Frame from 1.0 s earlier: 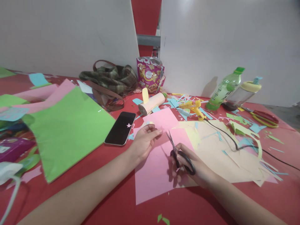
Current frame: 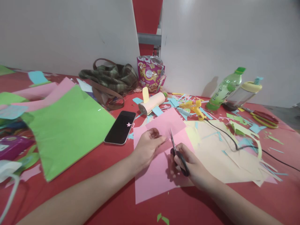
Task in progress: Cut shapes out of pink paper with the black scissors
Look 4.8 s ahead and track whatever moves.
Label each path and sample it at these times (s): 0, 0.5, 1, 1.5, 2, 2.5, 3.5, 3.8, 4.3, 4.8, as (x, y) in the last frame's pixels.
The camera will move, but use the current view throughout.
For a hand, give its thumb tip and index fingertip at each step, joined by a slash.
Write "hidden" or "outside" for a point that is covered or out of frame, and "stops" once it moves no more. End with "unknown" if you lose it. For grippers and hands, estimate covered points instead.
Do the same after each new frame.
black scissors: (175, 151) (175, 152) (175, 152) (175, 152) (174, 152) (173, 156) (174, 158) (174, 158) (175, 159) (175, 156)
pink paper rectangle: (167, 126) (169, 125) (170, 126) (171, 129) (172, 131) (172, 135) (166, 139) (162, 142) (159, 145) (159, 145)
left hand: (168, 137)/(158, 136) (165, 136)/(159, 131) (164, 137)/(160, 129) (164, 138)/(162, 130) (163, 138)/(161, 128) (158, 140)/(160, 129) (155, 149)/(162, 136) (153, 147)/(162, 136) (153, 151)/(163, 141) (155, 151)/(164, 141)
right hand: (174, 156)/(179, 156) (173, 156)/(179, 156) (175, 157)/(180, 157) (175, 158)/(180, 157) (173, 160)/(179, 159) (174, 161)/(181, 163) (173, 164)/(183, 166) (174, 163)/(187, 164) (175, 163)/(184, 168) (175, 162)/(186, 164)

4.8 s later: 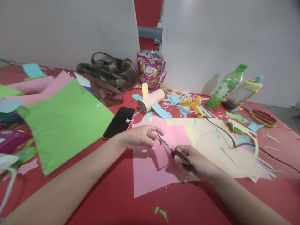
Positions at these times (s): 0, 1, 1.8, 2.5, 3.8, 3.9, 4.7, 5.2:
black scissors: (174, 152) (184, 140) (182, 141) (184, 141) (180, 144) (180, 144) (178, 145) (177, 145)
pink paper rectangle: (158, 141) (156, 127) stops
small pink paper cutout: hidden (173, 146) (175, 148) (174, 149) (172, 129) (172, 129) stops
left hand: (153, 147)/(163, 138) (174, 149)/(175, 133) (174, 149)/(172, 155) (174, 149)/(170, 158) (170, 129)/(166, 135) (169, 130)/(166, 135) (170, 130)/(166, 136) (171, 129)/(167, 137)
right hand: (173, 158)/(185, 160) (177, 147)/(189, 148) (176, 150)/(187, 149) (177, 146)/(189, 147) (186, 155)/(180, 147) (186, 155)/(180, 147) (185, 154)/(179, 148) (184, 153)/(180, 150)

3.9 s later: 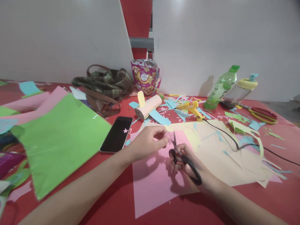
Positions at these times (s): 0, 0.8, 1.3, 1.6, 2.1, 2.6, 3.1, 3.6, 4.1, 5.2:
black scissors: (180, 154) (178, 155) (177, 155) (176, 155) (177, 155) (177, 155) (177, 155) (177, 154) (190, 144) (182, 150)
small pink paper cutout: (170, 137) (169, 139) (168, 138) (167, 138) (167, 139) (167, 139) (168, 139) (167, 135) (177, 152) (171, 139)
left hand: (168, 139)/(164, 145) (168, 139)/(164, 147) (169, 138)/(166, 147) (169, 139)/(165, 147) (169, 140)/(165, 148) (169, 141)/(166, 149) (169, 142)/(166, 150) (167, 138)/(164, 146) (177, 152)/(174, 161) (171, 138)/(166, 148)
right hand: (186, 167)/(180, 156) (185, 165)/(180, 158) (184, 165)/(181, 160) (183, 165)/(180, 160) (183, 165)/(181, 159) (183, 167)/(181, 160) (183, 167)/(180, 160) (179, 165)/(181, 159) (181, 154)/(190, 150) (181, 157)/(186, 155)

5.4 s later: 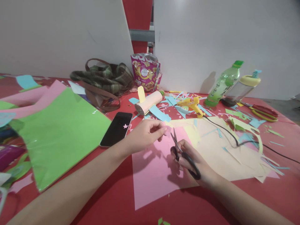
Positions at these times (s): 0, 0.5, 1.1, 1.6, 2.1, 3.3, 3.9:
small pink paper cutout: (168, 131) (171, 136) (172, 142) (174, 140) (175, 140) (176, 141) (177, 143)
left hand: (167, 130)/(163, 139) (171, 135)/(168, 144) (173, 138)/(169, 147) (173, 137)/(169, 148) (174, 138)/(172, 149) (175, 139)/(173, 152) (177, 140)/(173, 154)

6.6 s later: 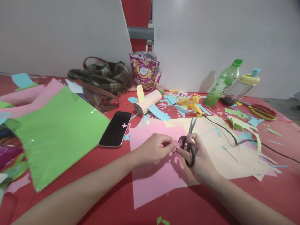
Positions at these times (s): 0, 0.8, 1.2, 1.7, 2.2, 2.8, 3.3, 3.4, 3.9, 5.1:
black scissors: (188, 140) (177, 149) (177, 149) (177, 149) (176, 151) (175, 151) (175, 151) (175, 151) (176, 150) (178, 148)
small pink paper cutout: (176, 145) (170, 134) (170, 134) (170, 135) (169, 133) (167, 133) (167, 133) (167, 133) (169, 136) (171, 136)
left hand: (176, 143)/(172, 154) (169, 135)/(166, 145) (169, 136)/(166, 145) (170, 135)/(166, 145) (168, 136)/(159, 145) (168, 136)/(158, 144) (168, 137)/(159, 145) (168, 137)/(159, 146) (170, 138)/(164, 148) (175, 137)/(172, 150)
right hand: (179, 149)/(188, 144) (186, 164)/(181, 156) (185, 163)/(180, 156) (186, 162)/(180, 156) (183, 161)/(180, 158) (182, 162)/(182, 159) (182, 161)/(181, 158) (182, 162)/(181, 158) (182, 161)/(181, 158) (181, 156)/(180, 156)

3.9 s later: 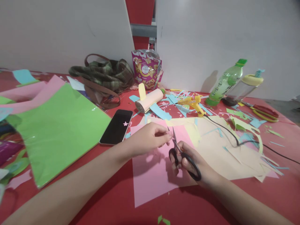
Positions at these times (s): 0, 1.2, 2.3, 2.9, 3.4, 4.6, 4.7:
black scissors: (178, 149) (180, 147) (180, 145) (190, 139) (190, 139) (177, 148) (177, 148)
small pink paper cutout: (171, 135) (173, 135) (173, 138) (178, 151) (179, 148) (169, 131) (169, 131)
left hand: (172, 137)/(166, 147) (177, 136)/(174, 150) (177, 138)/(172, 150) (180, 153)/(175, 163) (177, 146)/(175, 155) (169, 132)/(165, 141) (169, 132)/(164, 141)
right hand: (184, 160)/(182, 158) (183, 156)/(181, 155) (180, 152)/(181, 153) (180, 151)/(189, 145) (180, 150)/(190, 146) (188, 162)/(182, 156) (188, 162)/(182, 156)

